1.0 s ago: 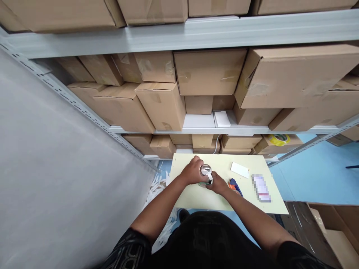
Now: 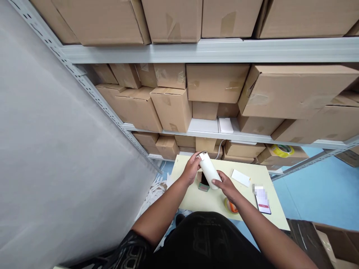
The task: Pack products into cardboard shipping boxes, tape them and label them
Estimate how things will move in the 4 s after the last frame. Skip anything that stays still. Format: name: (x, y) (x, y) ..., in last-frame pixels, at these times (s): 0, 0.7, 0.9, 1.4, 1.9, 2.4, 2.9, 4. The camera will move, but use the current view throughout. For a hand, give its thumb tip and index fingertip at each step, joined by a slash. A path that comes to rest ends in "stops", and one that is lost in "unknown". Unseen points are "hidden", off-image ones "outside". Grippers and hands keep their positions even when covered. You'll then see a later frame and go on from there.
white cylindrical bottle: (209, 170) (210, 165) (210, 164) (221, 165) (219, 168) (203, 168) (200, 174) (213, 168)
left hand: (201, 156)/(203, 152) (210, 161)/(210, 160) (216, 164)/(210, 160) (223, 162)/(220, 161) (219, 164)/(217, 162) (203, 161)/(203, 161) (201, 174)/(203, 163) (205, 180)/(199, 175)
right hand: (212, 179)/(211, 174) (215, 175)/(212, 173) (214, 175)/(216, 172) (224, 178)/(224, 172) (224, 180)/(223, 176) (206, 178)/(209, 174) (205, 174)/(209, 169) (218, 161)/(223, 156)

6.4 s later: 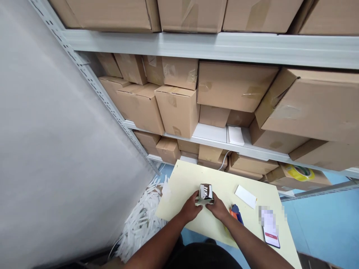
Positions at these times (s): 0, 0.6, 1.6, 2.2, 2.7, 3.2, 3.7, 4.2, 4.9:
small green product box: (205, 194) (186, 166) stops
left hand: (203, 207)/(201, 190) (183, 172)/(183, 161) (177, 182)/(174, 175) (167, 246)/(160, 237) outside unknown
right hand: (208, 205)/(206, 192) (185, 172)/(188, 162) (193, 191)/(196, 183) (191, 216)/(189, 206) outside unknown

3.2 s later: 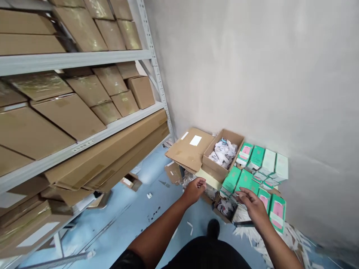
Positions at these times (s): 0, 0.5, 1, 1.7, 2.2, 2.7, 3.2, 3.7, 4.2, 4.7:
cardboard shipping box with white labels: (191, 148) (191, 148) (188, 146) (181, 127) (238, 147) outside outside hidden hidden hidden
left hand: (205, 186)/(206, 182) (181, 163)/(181, 161) (174, 148)/(175, 146) (165, 125)/(170, 126) (196, 141)/(201, 140) (342, 220)/(351, 227) outside unknown
right hand: (240, 193)/(239, 189) (209, 156)/(208, 156) (187, 151)/(189, 150) (188, 148)/(190, 149) (273, 181)/(305, 178) unknown

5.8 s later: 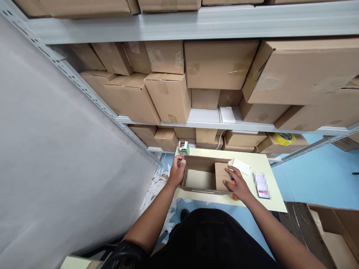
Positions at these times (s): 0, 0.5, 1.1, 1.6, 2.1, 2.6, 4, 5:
left hand: (185, 161)/(183, 160) (185, 169)/(188, 164) (189, 173)/(183, 157) (186, 169)/(190, 165) (185, 161)/(187, 162) (187, 163)/(189, 161) (191, 172)/(187, 161) (192, 170)/(191, 162)
right hand: (225, 181)/(225, 170) (223, 174)/(222, 158) (240, 185)/(231, 175) (234, 178)/(231, 172) (228, 175)/(234, 165) (228, 175)/(236, 164) (229, 176)/(228, 169) (237, 189)/(241, 191)

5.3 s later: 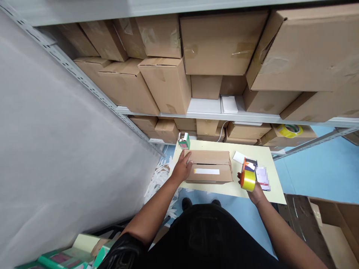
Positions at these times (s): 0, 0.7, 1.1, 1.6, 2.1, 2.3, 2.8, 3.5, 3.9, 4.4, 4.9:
cardboard shipping box with white labels: (209, 167) (209, 173) (209, 175) (205, 179) (203, 181) (203, 180) (206, 180) (212, 178) (213, 177) (213, 177) (215, 179)
orange and blue tape dispenser: (237, 178) (238, 173) (228, 167) (205, 171) (201, 171) (201, 172) (200, 173) (197, 178) (199, 175) (202, 174) (230, 180)
left hand: (192, 161)/(190, 153) (195, 168)/(195, 160) (203, 175)/(206, 175) (196, 166)/(199, 171) (198, 165)/(198, 170) (201, 168)/(199, 170) (194, 169)/(195, 170) (189, 173)/(191, 174) (197, 185)/(196, 167) (205, 186)/(200, 165) (203, 184)/(200, 165)

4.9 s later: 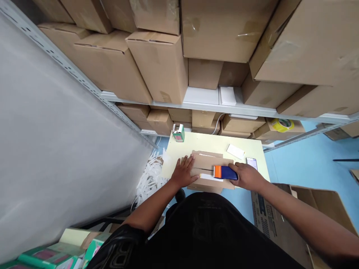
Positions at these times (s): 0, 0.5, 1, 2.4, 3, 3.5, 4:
cardboard shipping box with white labels: (210, 171) (212, 171) (212, 170) (209, 170) (212, 167) (205, 162) (205, 162)
orange and blue tape dispenser: (225, 173) (261, 176) (240, 173) (237, 171) stops
left hand: (198, 176)/(195, 158) (198, 175)/(196, 157) (197, 175)/(195, 156) (193, 170)/(190, 160) (189, 175)/(189, 162) (187, 181)/(186, 166) (181, 163)/(183, 163)
right hand: (232, 178)/(229, 167) (266, 182)/(263, 170) (245, 178)/(244, 170) (236, 176)/(230, 175) (245, 178)/(236, 169) (223, 183)/(219, 175) (230, 164)/(225, 166)

